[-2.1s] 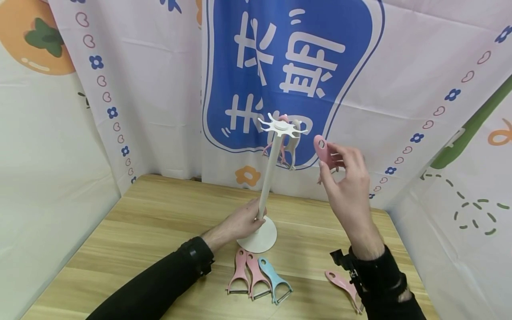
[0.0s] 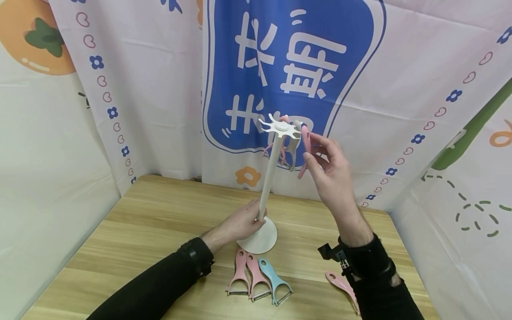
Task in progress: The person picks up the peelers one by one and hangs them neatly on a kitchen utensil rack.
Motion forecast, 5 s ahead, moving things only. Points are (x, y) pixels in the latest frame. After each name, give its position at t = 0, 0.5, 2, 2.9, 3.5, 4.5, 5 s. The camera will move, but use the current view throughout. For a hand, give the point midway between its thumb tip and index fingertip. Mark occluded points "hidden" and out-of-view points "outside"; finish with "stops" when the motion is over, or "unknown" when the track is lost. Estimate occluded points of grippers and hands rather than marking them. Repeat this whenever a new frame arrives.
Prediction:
right hand: (301, 146) (294, 147) (318, 174) (317, 211) (319, 238) (321, 268) (326, 273)

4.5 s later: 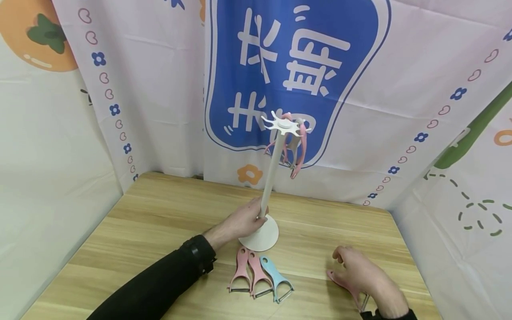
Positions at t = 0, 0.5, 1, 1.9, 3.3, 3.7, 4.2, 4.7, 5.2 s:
pink peeler: (346, 285) (345, 285) (344, 284) (339, 273) (325, 238) (323, 228) (322, 218) (323, 208) (324, 198)
right hand: (323, 266) (327, 271) (330, 278) (321, 264) (312, 231) (311, 223) (311, 215) (313, 205) (313, 195)

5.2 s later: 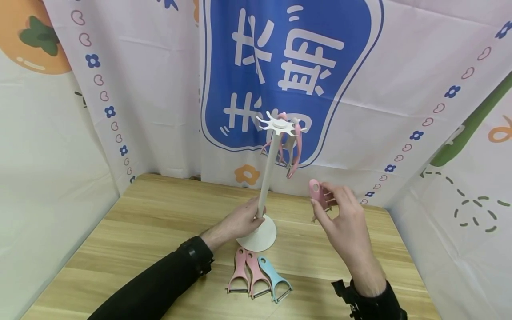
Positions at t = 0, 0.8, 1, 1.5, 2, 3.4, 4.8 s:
pink peeler: (318, 197) (315, 183) (314, 178) (310, 167) (303, 156) (291, 152) (317, 163)
white utensil rack: (266, 179) (266, 179) (267, 179) (267, 178) (267, 179) (267, 178) (287, 188)
left hand: (258, 215) (258, 216) (258, 215) (257, 214) (257, 215) (257, 215) (276, 220)
right hand: (309, 195) (307, 179) (306, 175) (302, 164) (296, 153) (284, 149) (321, 178)

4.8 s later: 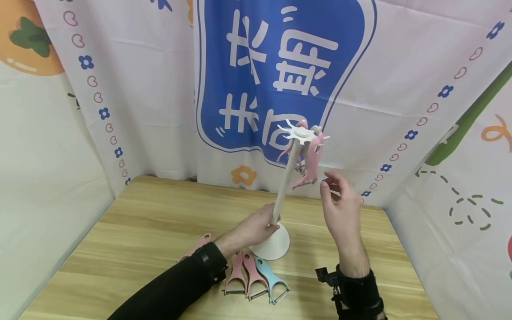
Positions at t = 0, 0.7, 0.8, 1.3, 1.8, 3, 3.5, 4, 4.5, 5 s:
pink peeler: (196, 247) (196, 247) (196, 247) (196, 247) (196, 247) (196, 247) (199, 248) (199, 248) (201, 243) (210, 227)
left hand: (272, 221) (271, 223) (270, 222) (260, 214) (243, 208) (204, 233) (194, 245) (195, 245) (200, 239) (209, 221)
right hand: (317, 178) (302, 189) (298, 190) (280, 196) (272, 198) stops

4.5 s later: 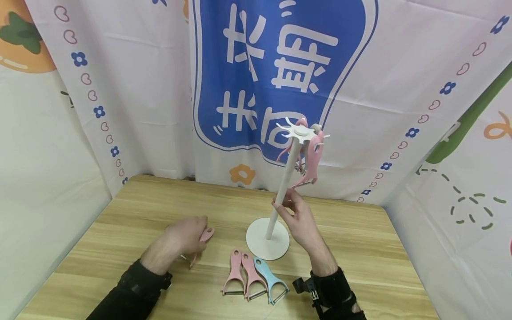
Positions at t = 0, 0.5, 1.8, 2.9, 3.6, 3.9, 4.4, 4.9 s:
pink peeler: (198, 244) (208, 227) (232, 193) (249, 170) (257, 149) (261, 143) (268, 137) (273, 132)
left hand: (197, 239) (207, 221) (228, 190) (245, 166) (251, 146) (255, 140) (263, 132) (271, 126)

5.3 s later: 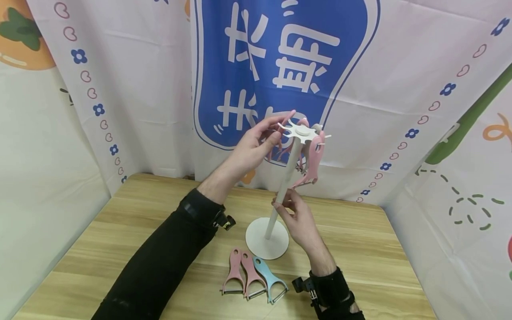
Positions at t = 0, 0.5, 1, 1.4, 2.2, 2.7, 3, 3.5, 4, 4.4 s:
left hand: (277, 126) (277, 134) (275, 137) (268, 139) (255, 166) (247, 185) (247, 198) (246, 225) (242, 239) (239, 244)

